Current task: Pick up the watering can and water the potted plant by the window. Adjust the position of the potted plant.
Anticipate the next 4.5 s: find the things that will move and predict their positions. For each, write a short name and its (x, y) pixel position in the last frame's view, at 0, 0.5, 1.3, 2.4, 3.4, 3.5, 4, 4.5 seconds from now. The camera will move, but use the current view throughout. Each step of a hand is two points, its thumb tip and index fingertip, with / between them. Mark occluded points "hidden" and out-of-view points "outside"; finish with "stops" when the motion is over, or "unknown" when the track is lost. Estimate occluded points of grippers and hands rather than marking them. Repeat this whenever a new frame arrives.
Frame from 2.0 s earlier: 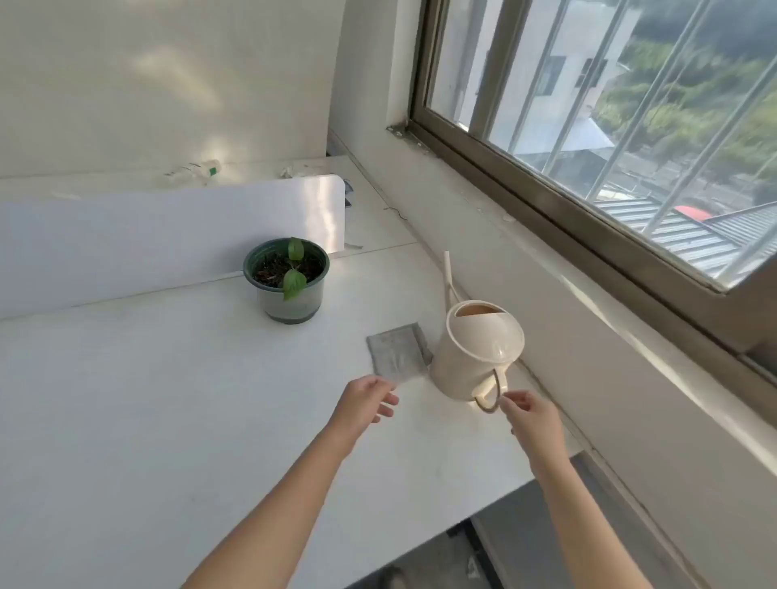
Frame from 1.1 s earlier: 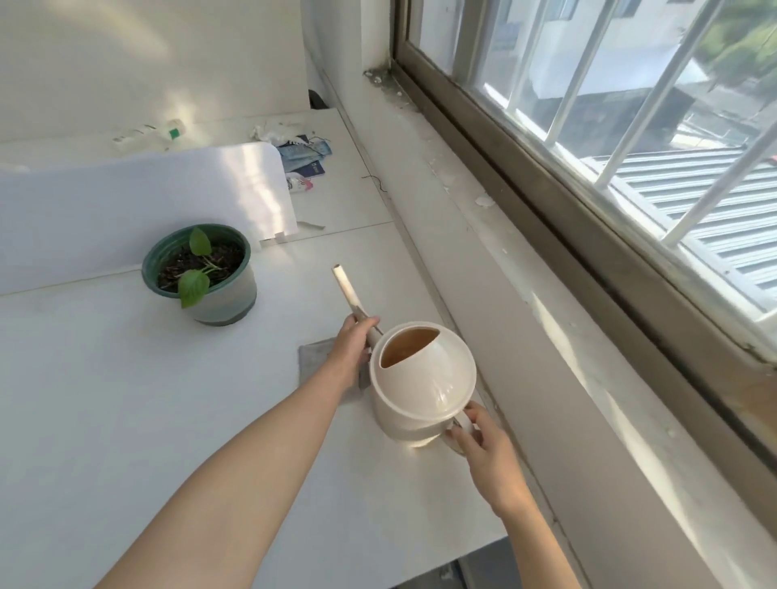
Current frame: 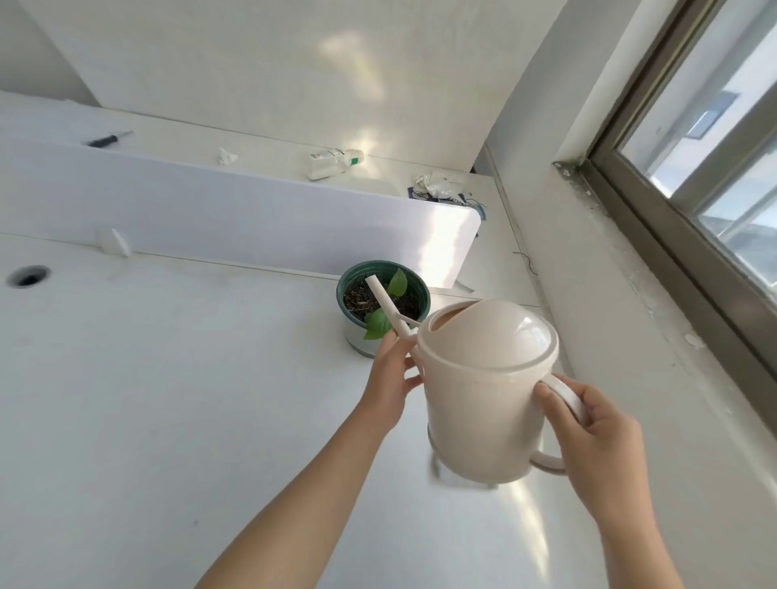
cream watering can: (486, 389) (495, 394) (507, 463) (321, 499) (315, 480) stops
left hand: (424, 333)/(426, 321) (435, 347)/(445, 339) (426, 397)/(436, 395) (207, 469)/(220, 456) (342, 276)/(344, 275) (348, 274)/(341, 273) (352, 279)/(337, 281) (367, 287)/(340, 285)
right hand: (544, 391)/(539, 375) (549, 380)/(552, 371) (566, 485)/(566, 470) (380, 524)/(382, 514) (427, 322)/(436, 310) (422, 316)/(429, 306) (432, 287)/(414, 287) (441, 286)/(424, 289)

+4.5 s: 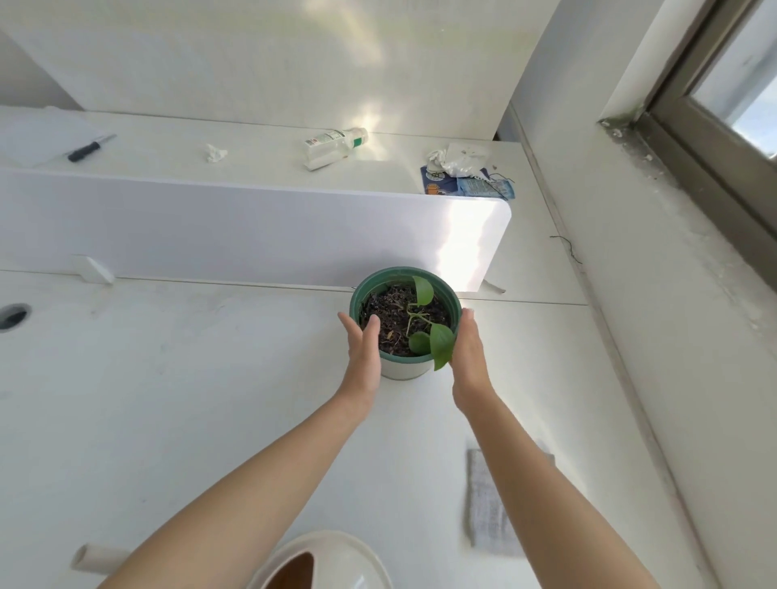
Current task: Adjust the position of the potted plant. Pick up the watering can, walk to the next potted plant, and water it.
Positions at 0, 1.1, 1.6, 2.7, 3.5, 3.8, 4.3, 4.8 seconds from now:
cream watering can: (322, 565) (332, 585) (338, 575) outside hidden hidden hidden hidden
left hand: (372, 315)/(340, 309) outside (170, 582)/(151, 526) unknown
right hand: (465, 306)/(444, 306) outside outside unknown

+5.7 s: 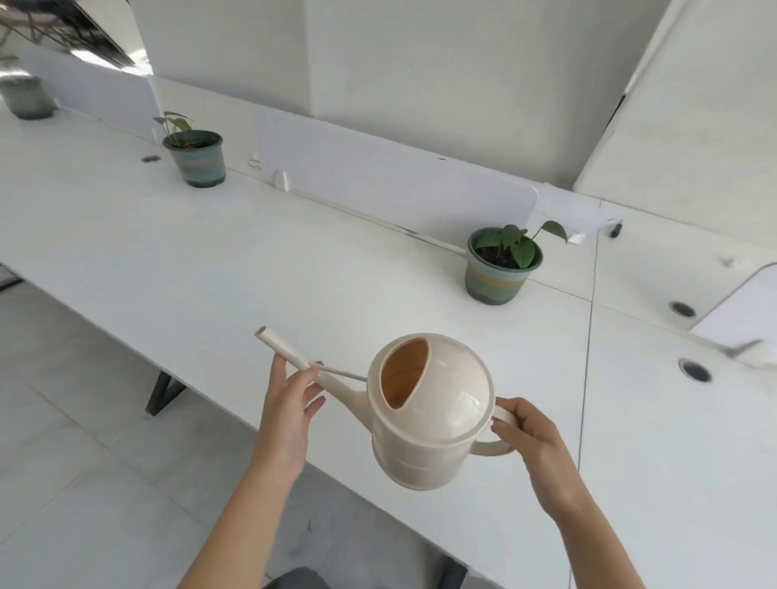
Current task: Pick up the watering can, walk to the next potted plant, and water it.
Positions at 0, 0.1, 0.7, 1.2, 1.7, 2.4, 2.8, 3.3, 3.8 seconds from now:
cream watering can: (427, 409) (430, 391) (477, 373) (532, 361) (532, 350) (574, 336) (539, 324) (517, 372) (457, 378)
left hand: (315, 363)/(301, 334) (326, 332)/(311, 304) (428, 273)/(432, 259) (489, 274)/(498, 276) (493, 273)/(499, 274) (535, 270)/(536, 269) (502, 260)/(510, 257) (466, 280)/(471, 282) (398, 288)/(404, 287)
right hand: (494, 428)/(478, 414) (490, 404)/(476, 391) (501, 379)/(491, 364) (557, 332)/(553, 328) (556, 312)/(550, 305) (590, 282)/(575, 271) (548, 274)/(536, 258) (537, 358)/(528, 349) (487, 386)/(481, 391)

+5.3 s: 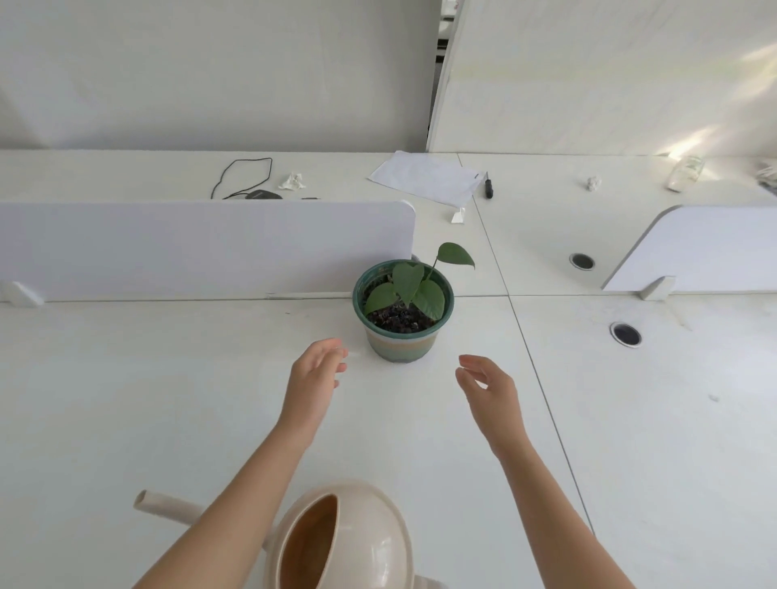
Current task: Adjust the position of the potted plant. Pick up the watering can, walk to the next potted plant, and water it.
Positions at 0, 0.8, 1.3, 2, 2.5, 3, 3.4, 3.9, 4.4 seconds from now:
cream watering can: (340, 543) (340, 543) (340, 543) (340, 543) (359, 522) (361, 524) (337, 563) outside outside
left hand: (342, 347)/(346, 338) (370, 293)/(350, 288) (367, 292)/(352, 290) (214, 427)/(225, 404) (212, 520)/(189, 475) (214, 524)/(182, 478) outside unknown
right hand: (460, 369)/(454, 356) (447, 308)/(465, 291) (444, 314)/(435, 306) (473, 432)/(478, 398) outside/(410, 545) (423, 585)/outside outside outside unknown

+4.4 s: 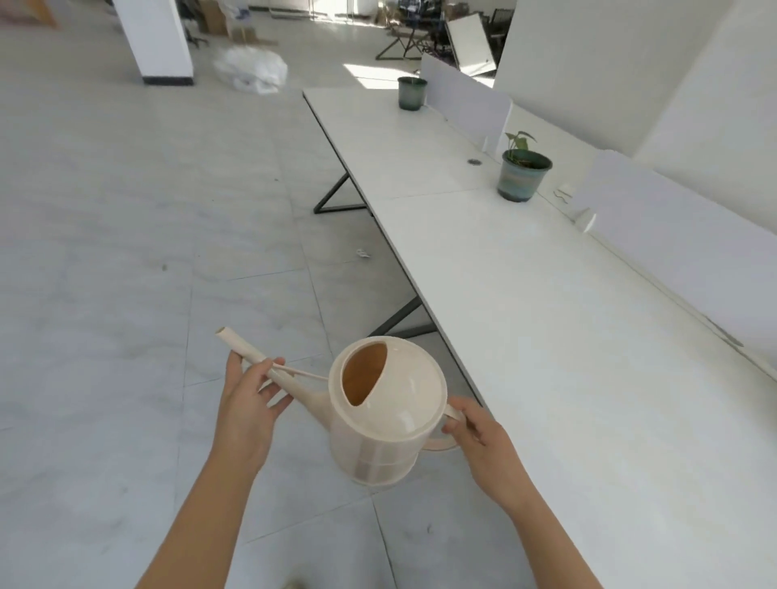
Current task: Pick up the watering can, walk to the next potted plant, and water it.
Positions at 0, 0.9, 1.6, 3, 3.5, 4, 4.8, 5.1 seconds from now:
cream watering can: (384, 408) (343, 276) (338, 208) (458, 202) (482, 197) (489, 201) (509, 203) (510, 208)
left hand: (269, 357)/(251, 331) (257, 220)/(237, 207) (273, 146)/(264, 136) (450, 129)/(456, 125) (483, 134)/(484, 137) (491, 148)/(491, 144) (510, 152)/(508, 149) (512, 155)/(512, 155)
right hand: (445, 418)/(430, 408) (375, 255)/(365, 246) (352, 187)/(346, 175) (448, 158)/(448, 149) (464, 136)/(463, 123) (475, 131)/(474, 117) (492, 124)/(491, 110) (493, 125)/(491, 112)

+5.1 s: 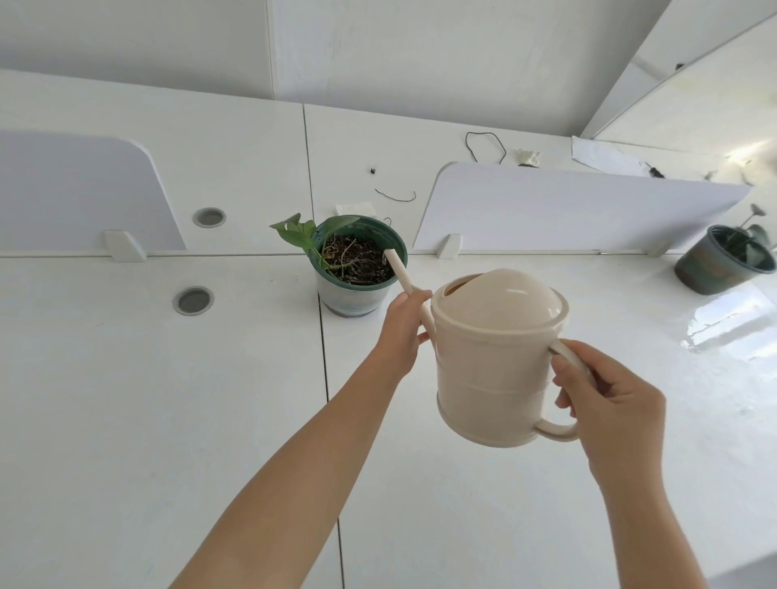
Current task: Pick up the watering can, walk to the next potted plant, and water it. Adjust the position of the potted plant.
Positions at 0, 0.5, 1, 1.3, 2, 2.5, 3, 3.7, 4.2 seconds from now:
cream watering can: (497, 356) (463, 346) (488, 380) (499, 415) (395, 449) (346, 459) (336, 479) stops
left hand: (431, 295)/(434, 298) (395, 287)/(400, 284) (418, 316)/(420, 321) (421, 343)/(422, 344) (280, 437)/(291, 439) (203, 496)/(216, 483) (270, 340)/(277, 330) (325, 254)/(327, 241) (348, 271)/(331, 251)
right hand: (552, 355)/(554, 347) (517, 349)/(515, 340) (549, 392)/(551, 386) (571, 455)/(576, 450) (465, 499)/(465, 498) (419, 491)/(413, 484) (418, 327)/(411, 309) (397, 272)/(397, 248) (398, 259)/(402, 248)

